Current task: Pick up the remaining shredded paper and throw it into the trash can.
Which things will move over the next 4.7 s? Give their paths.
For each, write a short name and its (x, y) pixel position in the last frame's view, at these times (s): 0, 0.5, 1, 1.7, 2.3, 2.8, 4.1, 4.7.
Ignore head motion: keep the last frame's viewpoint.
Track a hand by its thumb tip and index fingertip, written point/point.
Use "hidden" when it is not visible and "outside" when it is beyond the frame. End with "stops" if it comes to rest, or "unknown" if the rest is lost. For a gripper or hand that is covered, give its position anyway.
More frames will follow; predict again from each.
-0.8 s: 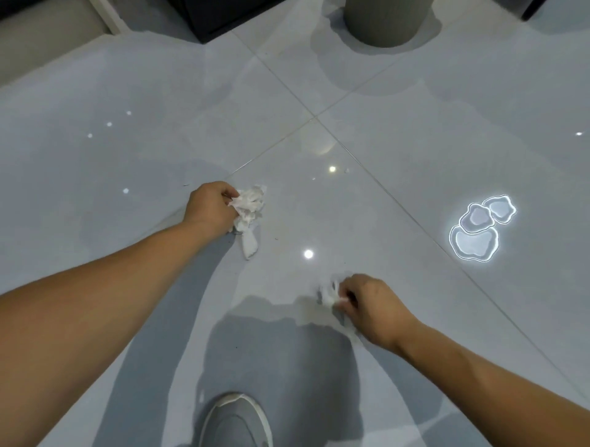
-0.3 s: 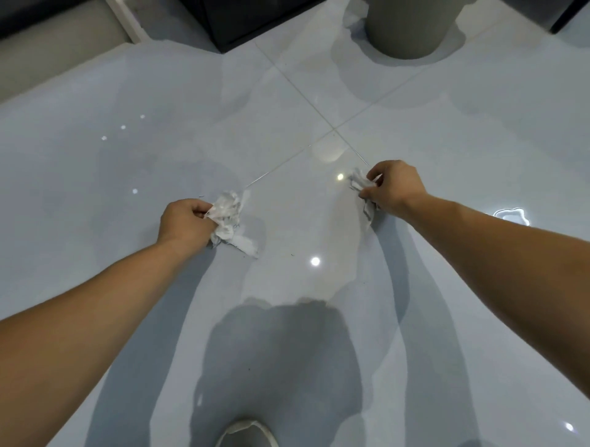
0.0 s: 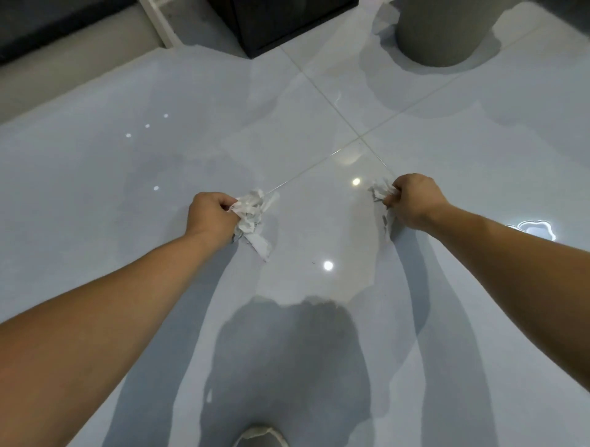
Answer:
large wad of shredded white paper: (250, 215) (246, 205) (220, 225) (176, 253) (190, 245) (211, 243) outside outside
small wad of shredded white paper: (383, 194) (364, 211) (337, 211) (243, 223) (212, 202) (271, 226) outside outside
left hand: (237, 213)/(240, 210) (229, 201)/(236, 194) (204, 234)/(210, 226) (173, 261)/(172, 257) (192, 259)/(185, 251) (203, 248)/(198, 243) outside outside
right hand: (393, 201)/(399, 208) (370, 214)/(380, 221) (336, 216)/(359, 222) (253, 221)/(251, 220) (223, 200)/(225, 197) (273, 225)/(281, 232) outside outside

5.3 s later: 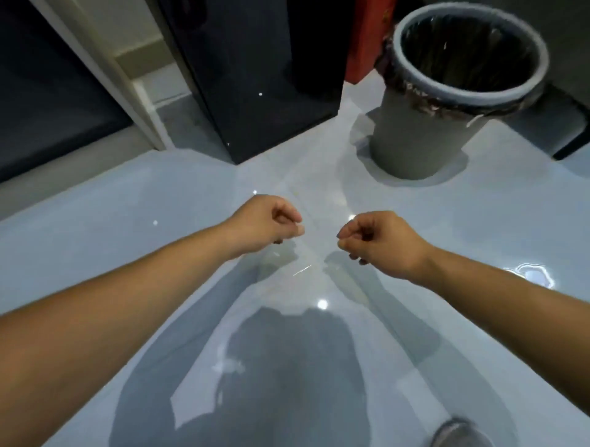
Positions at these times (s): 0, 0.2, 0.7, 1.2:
small white paper scrap: (230, 366) (230, 366) (230, 363) (228, 326)
left hand: (302, 232)/(298, 224) (231, 342)/(233, 329) (218, 364)/(216, 362) (218, 329)/(214, 331)
right hand: (342, 242)/(343, 245) (279, 332)/(279, 327) (232, 371)/(233, 357) (230, 333)/(237, 340)

